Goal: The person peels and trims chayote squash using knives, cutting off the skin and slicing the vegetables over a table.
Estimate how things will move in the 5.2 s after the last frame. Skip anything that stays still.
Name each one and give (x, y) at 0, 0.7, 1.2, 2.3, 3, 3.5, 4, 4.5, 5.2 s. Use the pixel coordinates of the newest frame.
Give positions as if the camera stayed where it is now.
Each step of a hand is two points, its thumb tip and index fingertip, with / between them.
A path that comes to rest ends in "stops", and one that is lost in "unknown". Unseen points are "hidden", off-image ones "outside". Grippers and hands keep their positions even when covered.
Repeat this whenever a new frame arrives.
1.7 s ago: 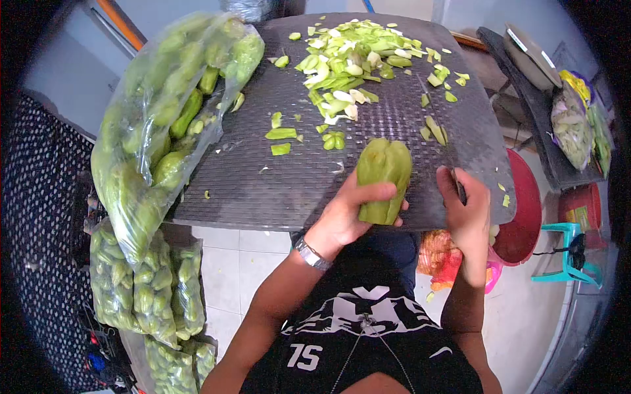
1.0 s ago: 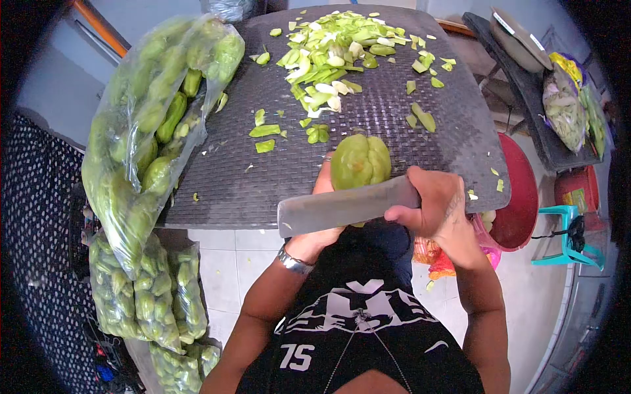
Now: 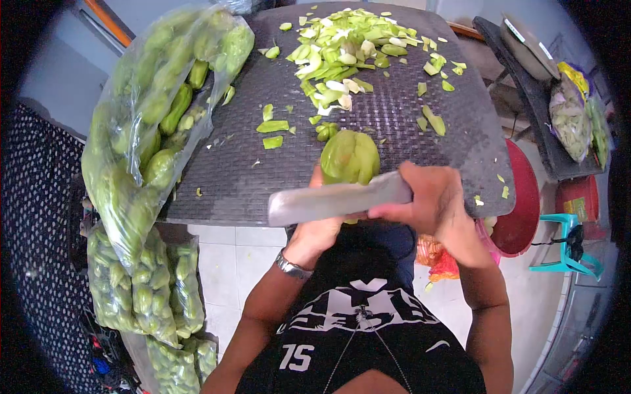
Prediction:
green chayote squash: (350, 163) (345, 175) (334, 171) (334, 180) (335, 193) (337, 165) (349, 170) (353, 175) (347, 193)
large black-handled knife: (341, 200) (346, 166) (364, 149) (327, 233) (374, 129) (375, 118) (335, 205) (353, 189) (377, 174)
left hand: (361, 196)/(343, 164) (364, 205)/(362, 177) (354, 205)/(348, 162) (332, 200)/(332, 157) (338, 247)/(350, 170) (292, 150)/(328, 140) (302, 153)/(356, 152) (308, 157)/(363, 165) (317, 166)/(364, 175)
right hand: (370, 212)/(411, 187) (374, 181)/(413, 164) (384, 162)/(424, 162) (365, 236)/(407, 193) (409, 144)/(435, 160) (408, 153)/(425, 174) (363, 221)/(409, 193) (379, 206)/(418, 182) (396, 187)/(431, 175)

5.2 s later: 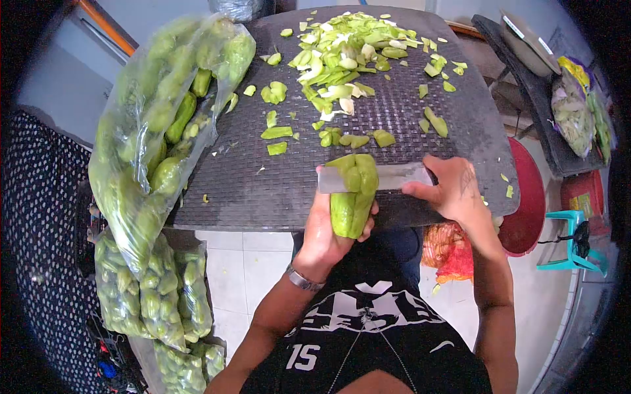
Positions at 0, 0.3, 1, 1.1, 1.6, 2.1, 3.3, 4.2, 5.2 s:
green chayote squash: (351, 197) (350, 192) (334, 167) (331, 168) (339, 170) (340, 187) (319, 168) (349, 184) (341, 204)
large black-handled knife: (381, 177) (382, 161) (314, 217) (316, 219) (324, 207) (373, 133) (423, 121) (387, 110) (360, 190)
left hand: (321, 172)/(367, 179) (312, 168)/(362, 175) (353, 189)/(323, 156) (356, 192)/(321, 156) (369, 213)/(326, 161) (371, 222)/(333, 160) (259, 167)/(318, 141) (330, 185)/(351, 163) (306, 182)/(353, 177)
right hand: (399, 190)/(434, 177) (403, 168)/(436, 167) (351, 238)/(399, 203) (352, 234)/(399, 199) (361, 223)/(402, 196) (404, 162)/(430, 171) (424, 137)/(430, 166) (371, 177)/(375, 179) (387, 208)/(422, 185)

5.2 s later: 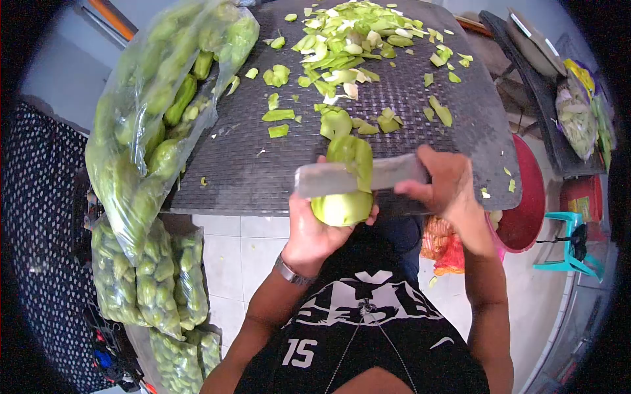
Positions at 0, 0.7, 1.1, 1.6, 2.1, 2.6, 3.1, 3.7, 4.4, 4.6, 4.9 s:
green chayote squash: (344, 187) (335, 174) (353, 165) (352, 176) (352, 155) (342, 177) (338, 162) (333, 171) (343, 158) stops
large black-handled knife: (363, 174) (391, 117) (345, 182) (390, 108) (332, 195) (371, 155) (350, 163) (370, 162) (325, 199) (330, 184) (324, 208)
left hand: (309, 164)/(357, 160) (306, 149)/(353, 154) (318, 148)/(357, 143) (322, 153)/(367, 155) (320, 142)/(352, 135) (314, 148)/(347, 146) (307, 144)/(345, 141) (302, 147)/(346, 146) (315, 143)/(350, 142) (317, 147)/(349, 144) (316, 134)/(357, 139)
right hand: (390, 193)/(426, 172) (415, 144)/(446, 148) (376, 205)/(417, 185) (419, 132)/(439, 147) (365, 216)/(406, 187) (399, 165)/(431, 155) (391, 180)/(424, 179) (398, 177)/(429, 165) (360, 221)/(403, 197) (366, 213)/(402, 186) (359, 232)/(397, 198)

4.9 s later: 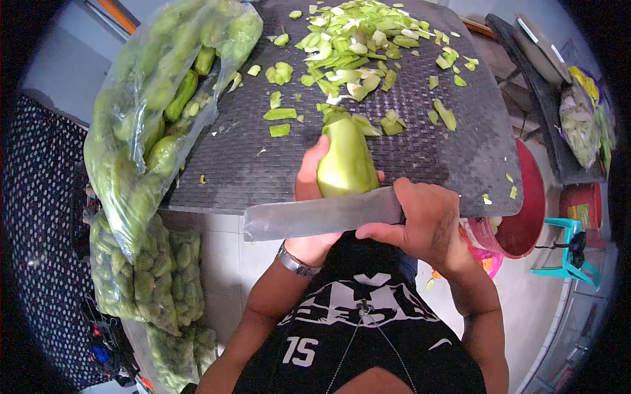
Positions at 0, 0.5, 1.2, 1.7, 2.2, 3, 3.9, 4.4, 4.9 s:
green chayote squash: (346, 161) (349, 163) (345, 164) (350, 174) (349, 167) (346, 167) (418, 210) (320, 120) (331, 119)
large black-handled knife: (324, 215) (325, 218) (344, 185) (414, 117) (416, 93) (380, 109) (393, 133) stops
cigarette: hidden hidden hidden (250, 185) (250, 185) (250, 185) (240, 198) (459, 300) hidden
left hand: (318, 136)/(360, 142) (319, 137)/(361, 146) (315, 145)/(349, 144) (323, 146)/(362, 147) (327, 145)/(363, 144) (321, 157)/(359, 146) (408, 181)/(442, 181) (256, 70)/(344, 61) (274, 81)/(350, 72)
right hand: (359, 237)/(399, 204) (359, 238)/(400, 205) (376, 205)/(418, 187) (429, 133)/(444, 165) (437, 111)/(415, 153) (403, 138)/(429, 143) (274, 183)/(265, 178) (481, 306)/(479, 294) unknown

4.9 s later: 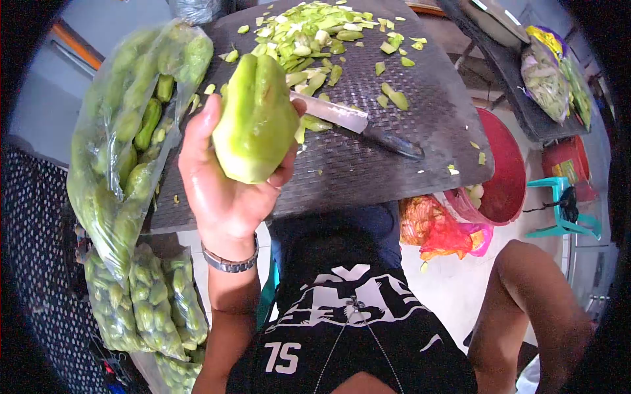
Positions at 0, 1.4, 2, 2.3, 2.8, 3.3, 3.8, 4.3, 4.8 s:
green chayote squash: (255, 118) (253, 148) (256, 155) (256, 156) (253, 157) (259, 161) (263, 167) (265, 170) (278, 171)
large black-handled knife: (343, 117) (343, 117) (343, 117) (343, 117) (343, 117) (343, 117) (343, 117) (318, 117) (355, 71)
left hand: (201, 97)/(267, 73) (214, 129)/(265, 112) (221, 136)/(264, 121) (218, 140)/(260, 122) (217, 142)/(257, 125) (223, 144)/(269, 130) (232, 153)/(271, 136) (234, 159)/(272, 145) (251, 153)/(285, 143)

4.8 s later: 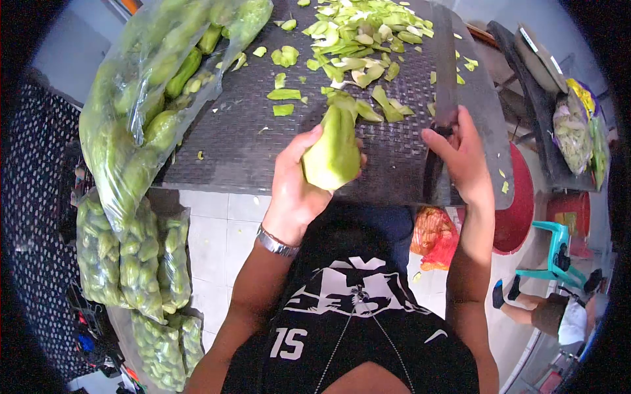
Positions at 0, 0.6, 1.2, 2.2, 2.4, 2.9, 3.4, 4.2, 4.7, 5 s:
green chayote squash: (332, 150) (353, 141) (353, 145) (358, 156) (357, 138) (354, 151) (354, 152) (343, 148) (349, 136) (351, 139)
large black-handled knife: (445, 79) (338, 183) (345, 155) (384, 108) (343, 176) (366, 147) (351, 152) (382, 102) (331, 178) (326, 182)
left hand: (311, 125)/(344, 124) (326, 117)/(359, 120) (326, 123)/(364, 132) (334, 121)/(370, 130) (336, 114)/(369, 122) (325, 124)/(357, 127) (329, 128)/(361, 133) (315, 117)/(362, 122) (323, 115)/(360, 116) (333, 116)/(359, 120)
right hand: (425, 127)/(435, 116) (362, 216)/(404, 186) (376, 179)/(411, 164) (405, 139)/(427, 149) (374, 199)/(407, 176) (387, 170)/(417, 158) (376, 174)/(408, 155) (410, 122)/(431, 144) (357, 205)/(394, 178) (353, 209)/(392, 179)

